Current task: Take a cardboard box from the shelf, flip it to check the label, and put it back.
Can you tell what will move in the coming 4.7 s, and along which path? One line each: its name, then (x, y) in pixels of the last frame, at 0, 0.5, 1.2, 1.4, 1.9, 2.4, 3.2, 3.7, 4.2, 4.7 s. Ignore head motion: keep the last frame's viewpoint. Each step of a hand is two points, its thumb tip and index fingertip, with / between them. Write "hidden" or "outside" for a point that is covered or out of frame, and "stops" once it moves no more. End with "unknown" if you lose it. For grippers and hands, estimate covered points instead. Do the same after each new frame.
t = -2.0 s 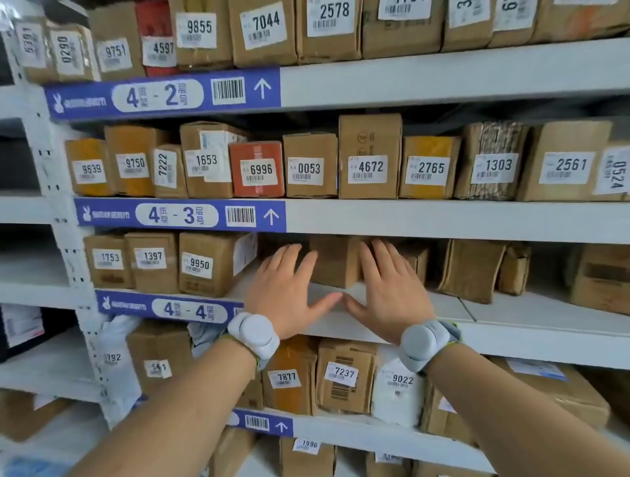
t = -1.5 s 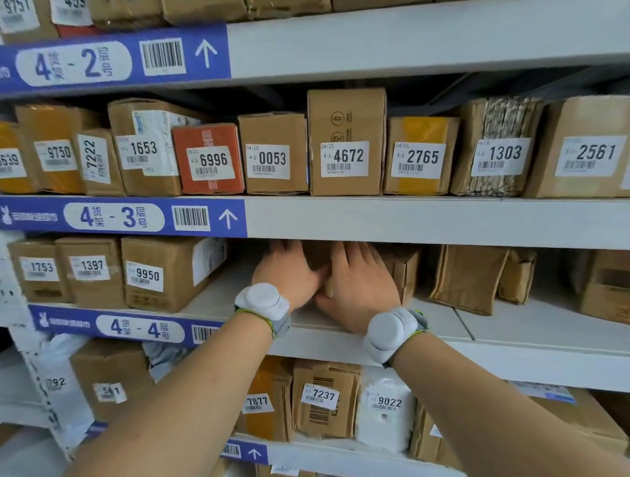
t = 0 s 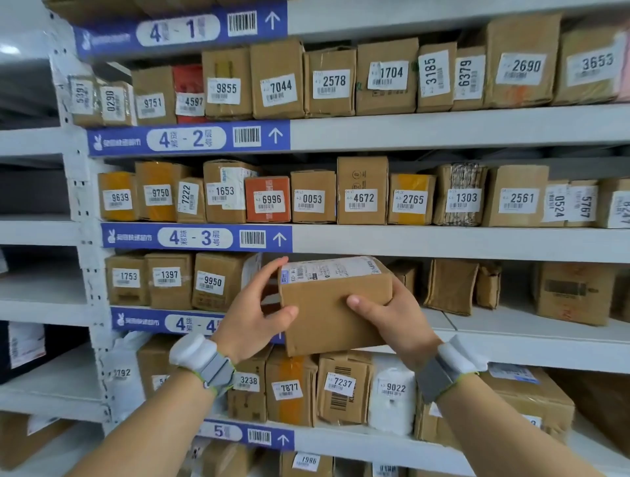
cardboard box labeled 3205: (335, 305) (346, 310) (342, 311) (344, 308) (355, 299) (353, 302) (352, 300) (348, 309) (340, 306) (359, 311)
left hand: (298, 308)/(292, 258) (308, 295)/(303, 263) (302, 285)/(312, 275) (306, 282)/(308, 261) (315, 313)/(311, 271) (314, 290)/(311, 263) (296, 273)/(320, 281) (313, 291)/(316, 280) (308, 267)/(318, 293) (303, 259)/(339, 284)
right hand: (348, 301)/(358, 268) (367, 299)/(371, 273) (358, 357)/(392, 257) (360, 355)/(391, 257) (373, 312)/(380, 262) (383, 288)/(370, 286) (373, 300)/(379, 281) (379, 295)/(372, 290) (370, 321)/(384, 277) (378, 320)/(383, 298)

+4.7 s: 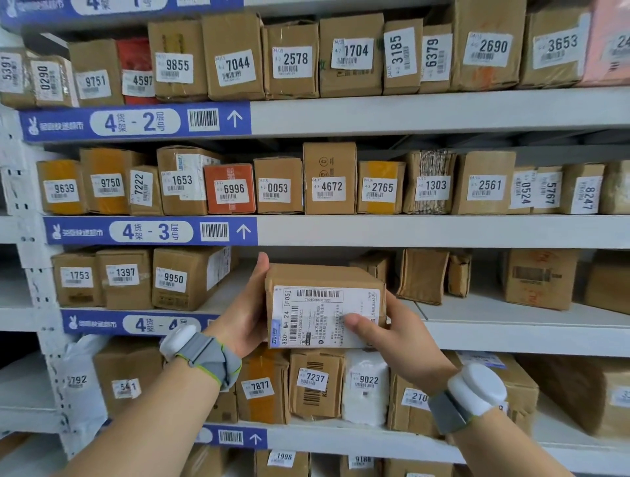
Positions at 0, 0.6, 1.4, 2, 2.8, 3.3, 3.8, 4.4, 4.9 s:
cardboard box labeled 3205: (326, 306) (347, 290) (326, 292) (342, 296) (344, 305) (332, 299) (330, 298) (313, 308) (296, 293)
left hand: (267, 252)/(306, 278) (292, 267)/(319, 271) (326, 303)/(271, 241) (341, 305)/(280, 252) (302, 284)/(313, 282) (303, 290)/(317, 285) (297, 285)/(312, 290) (280, 264)/(295, 280) (268, 264)/(288, 275)
right hand: (345, 315)/(351, 291) (391, 273)/(368, 273) (384, 282)/(370, 282) (386, 293)/(397, 295) (387, 297)/(368, 293) (350, 293)/(360, 254) (352, 296)/(370, 250) (326, 319)/(336, 297) (301, 304)/(303, 301)

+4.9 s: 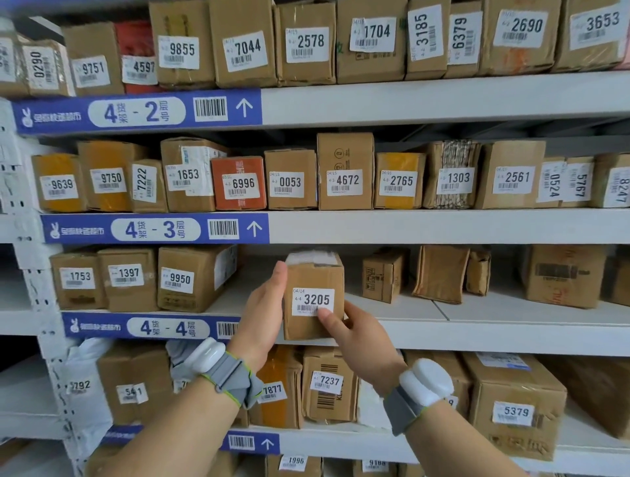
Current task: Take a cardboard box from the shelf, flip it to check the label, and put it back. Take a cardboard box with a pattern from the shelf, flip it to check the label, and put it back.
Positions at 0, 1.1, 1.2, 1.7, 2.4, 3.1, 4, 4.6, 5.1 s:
cardboard box labeled 3205: (314, 294) (272, 278) (270, 279) (230, 278) stops
small patterned cardboard box labeled 7377: (383, 275) (383, 275) (383, 275) (383, 275) (383, 275) (386, 272) (392, 290) (395, 288) (411, 293)
left hand: (284, 263)/(306, 275) (246, 279)/(246, 273) (243, 280)/(244, 275) (209, 291)/(208, 290) (326, 284)/(315, 268) (404, 273)/(367, 252) (356, 293)/(363, 266) (356, 274)/(363, 266) (385, 284)/(367, 266)
right hand: (319, 306)/(319, 302) (272, 286)/(287, 280) (269, 286)/(285, 280) (233, 291)/(248, 286) (364, 274)/(359, 277) (425, 283)/(411, 260) (423, 291)/(417, 267) (429, 310)/(429, 257) (443, 302)/(448, 258)

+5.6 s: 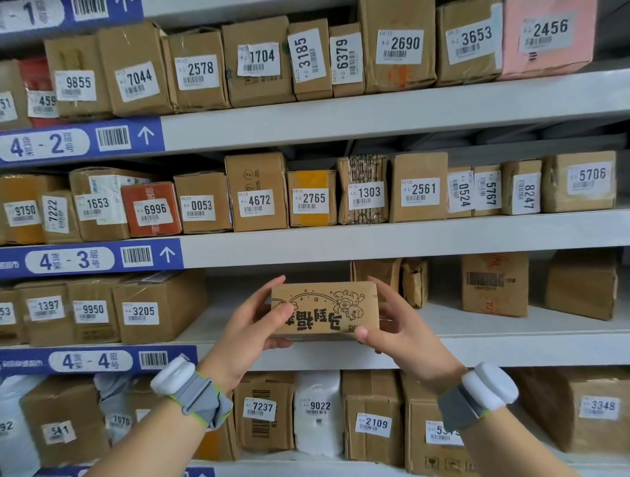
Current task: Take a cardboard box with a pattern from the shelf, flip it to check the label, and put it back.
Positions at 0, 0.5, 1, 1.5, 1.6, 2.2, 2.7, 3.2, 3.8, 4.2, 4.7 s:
small patterned cardboard box labeled 7377: (325, 309) (332, 302) (334, 310) (333, 306) (327, 296) (318, 320) (326, 321) (317, 314) (322, 312) (319, 312) (303, 317)
left hand: (292, 305)/(288, 277) (297, 310)/(300, 287) (298, 312)/(297, 290) (297, 309)/(292, 280) (291, 303)/(287, 276) (277, 285)/(301, 312) (275, 287)/(304, 308) (306, 311)/(302, 309) (289, 302)/(278, 285) (304, 316)/(279, 277) (286, 315)/(267, 278)
right hand: (350, 329)/(365, 275) (363, 309)/(363, 290) (371, 302)/(368, 324) (374, 304)/(366, 313) (362, 316)/(366, 293) (350, 340)/(359, 278) (357, 304)/(354, 286) (356, 289)/(331, 296) (355, 300)/(353, 305) (341, 303)/(363, 296) (355, 297)/(344, 316)

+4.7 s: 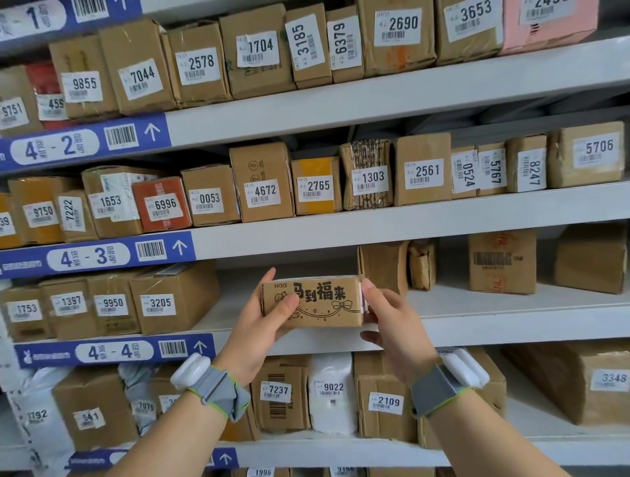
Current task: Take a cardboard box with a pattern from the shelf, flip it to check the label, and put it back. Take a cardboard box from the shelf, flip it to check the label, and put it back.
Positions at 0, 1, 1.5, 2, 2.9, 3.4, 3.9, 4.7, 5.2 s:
small patterned cardboard box labeled 7377: (313, 301) (309, 301) (318, 297) (313, 297) (241, 301) (214, 301) stops
left hand: (297, 299)/(276, 266) (274, 259)/(298, 272) (292, 275)/(316, 278) (282, 271)/(301, 270) (216, 294)/(220, 291) (158, 293)/(169, 313) (241, 290)/(243, 307) (390, 271)/(366, 254) (374, 269)/(353, 256)
right hand: (363, 280)/(353, 299) (331, 295)/(330, 295) (322, 294)/(318, 282) (312, 295)/(322, 284) (236, 310)/(256, 286) (208, 309)/(227, 281) (254, 303)/(280, 271) (394, 274)/(395, 254) (373, 270)/(376, 269)

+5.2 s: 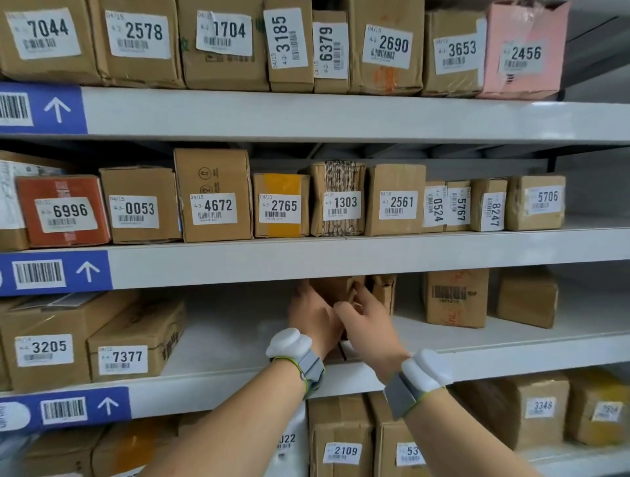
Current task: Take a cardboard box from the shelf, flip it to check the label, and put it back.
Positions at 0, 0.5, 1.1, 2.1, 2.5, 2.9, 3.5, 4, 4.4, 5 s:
creased plain cardboard box with shipping label: (337, 295) (316, 318) (302, 349) (304, 351) (314, 350) (311, 340) (309, 354) (309, 361) (310, 359) (306, 374)
left hand: (337, 299)/(313, 283) (302, 330)/(272, 290) (254, 375)/(248, 320) (216, 308)/(260, 327) (254, 368)/(256, 322) (242, 352)/(252, 316) (227, 334)/(251, 345) (235, 339)/(262, 351) (239, 335)/(247, 307) (227, 357)/(247, 388)
right hand: (340, 305)/(340, 301) (353, 310)/(365, 290) (354, 337)/(340, 310) (372, 363)/(352, 311) (385, 355)/(359, 311) (395, 337)/(367, 317) (397, 322)/(361, 348) (389, 314)/(347, 352) (386, 310)/(349, 352) (380, 320)/(357, 351)

